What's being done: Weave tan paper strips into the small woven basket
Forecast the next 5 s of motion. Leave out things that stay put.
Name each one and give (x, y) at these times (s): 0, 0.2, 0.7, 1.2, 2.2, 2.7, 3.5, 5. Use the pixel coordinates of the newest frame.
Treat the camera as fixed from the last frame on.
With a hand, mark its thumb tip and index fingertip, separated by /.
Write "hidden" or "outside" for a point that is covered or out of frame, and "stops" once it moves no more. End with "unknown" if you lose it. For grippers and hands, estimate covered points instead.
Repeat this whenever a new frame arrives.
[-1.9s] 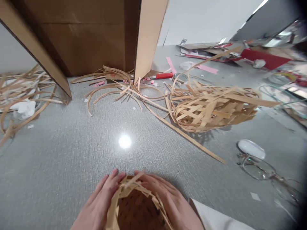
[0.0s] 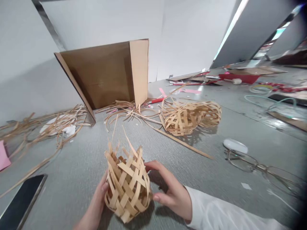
small woven tan paper basket: (128, 185) (134, 199) (139, 190) (138, 195) (142, 192) (139, 194) (141, 194) (143, 184)
left hand: (105, 182)/(114, 166) (110, 186)/(126, 174) (114, 180)/(121, 167) (139, 210)/(132, 192) (135, 203)/(143, 197) (122, 203)/(125, 186) (125, 199)/(132, 186) (129, 198)/(128, 173)
right hand: (152, 204)/(142, 167) (161, 201)/(153, 169) (153, 189)/(148, 181) (153, 205)/(147, 192) (156, 211)/(148, 212) (160, 181)/(158, 160) (157, 181)/(160, 190) (159, 173)/(160, 180)

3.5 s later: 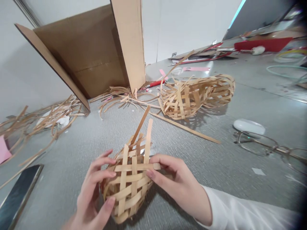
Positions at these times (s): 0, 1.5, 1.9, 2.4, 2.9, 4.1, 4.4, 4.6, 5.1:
small woven tan paper basket: (127, 182) (131, 171) (129, 173) (128, 174) (132, 188) (131, 179) (132, 182) (133, 185) (133, 187)
left hand: (110, 187)/(118, 174) (118, 186)/(116, 161) (116, 189)/(119, 169) (113, 186)/(120, 174) (127, 166)/(134, 164) (127, 156)/(127, 152) (132, 162)/(133, 151) (132, 164)/(138, 160) (135, 161)/(142, 154)
right hand: (146, 169)/(149, 178) (150, 159)/(150, 166) (149, 167)/(153, 177) (148, 170)/(154, 180) (139, 181)/(146, 190) (146, 170)/(145, 164) (147, 173)/(146, 168) (145, 175)/(147, 171) (140, 176)/(142, 177)

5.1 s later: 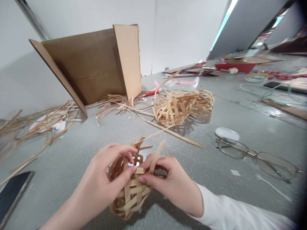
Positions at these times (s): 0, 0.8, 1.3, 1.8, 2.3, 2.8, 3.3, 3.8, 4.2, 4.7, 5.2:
small woven tan paper basket: (129, 187) (126, 187) (133, 193) (133, 194) (132, 191) (134, 190) (137, 185) (138, 188) (141, 191) (140, 172) (129, 165)
left hand: (131, 163)/(137, 157) (129, 165)/(132, 177) (134, 171)/(137, 186) (131, 169)/(133, 186) (134, 166)/(135, 179) (133, 163)/(134, 179) (132, 163)/(134, 169) (134, 164)/(134, 170) (140, 170)/(139, 178) (129, 171)/(133, 157) (124, 178)/(124, 165)
right hand: (135, 177)/(137, 178) (137, 185)/(138, 189) (137, 179)/(141, 184) (143, 187)/(149, 191) (137, 182)/(143, 183) (138, 178)/(150, 185) (148, 160)/(147, 164) (147, 165)/(144, 175) (141, 168)/(141, 173) (152, 153)/(156, 148) (148, 163)/(139, 158)

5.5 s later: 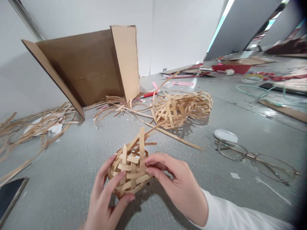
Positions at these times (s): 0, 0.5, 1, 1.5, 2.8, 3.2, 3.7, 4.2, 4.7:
small woven tan paper basket: (129, 171) (128, 172) (127, 178) (133, 179) (128, 173) (129, 172) (130, 172) (127, 173) (126, 173)
left hand: (124, 186)/(125, 174) (122, 186)/(125, 170) (121, 189)/(122, 178) (122, 195)/(126, 181) (112, 183)/(118, 170) (116, 182)/(123, 169) (117, 177)/(124, 168) (115, 184)/(118, 170) (112, 183)/(117, 168)
right hand: (150, 166)/(143, 168) (147, 169)/(144, 158) (145, 171)/(140, 165) (150, 169)/(152, 158) (149, 166)/(146, 151) (150, 167)/(145, 153) (151, 167)/(146, 152) (151, 166)/(144, 154) (150, 165)/(144, 156)

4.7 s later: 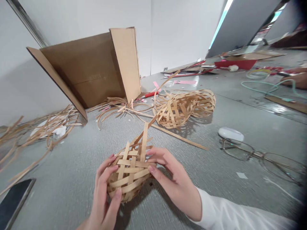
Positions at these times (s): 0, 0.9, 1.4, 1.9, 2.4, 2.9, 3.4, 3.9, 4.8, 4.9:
left hand: (115, 183)/(119, 169) (120, 178)/(119, 163) (121, 185)/(127, 171) (121, 187)/(132, 177) (112, 187)/(127, 179) (129, 172)/(147, 156) (130, 171)/(143, 165) (129, 163)/(137, 160) (138, 167)/(138, 158) (138, 166)/(138, 157)
right hand: (152, 165)/(146, 156) (150, 168)/(145, 158) (147, 175)/(143, 163) (149, 171)/(142, 165) (152, 172)/(143, 164) (148, 169)/(145, 163) (148, 167)/(152, 166) (149, 165)/(154, 164) (150, 170)/(156, 165) (149, 170)/(156, 168)

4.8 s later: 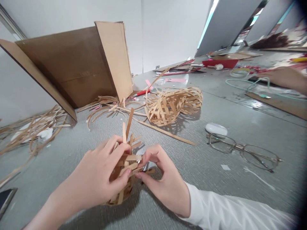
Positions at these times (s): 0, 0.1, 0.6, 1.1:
small woven tan paper basket: (122, 176) (122, 176) (123, 173) (131, 163)
left hand: (127, 167)/(128, 158) (128, 167)/(128, 157) (130, 163)/(136, 154) (128, 161)/(136, 161)
right hand: (139, 170)/(145, 165) (139, 170)/(145, 168) (141, 168)/(149, 167) (143, 163)/(151, 164)

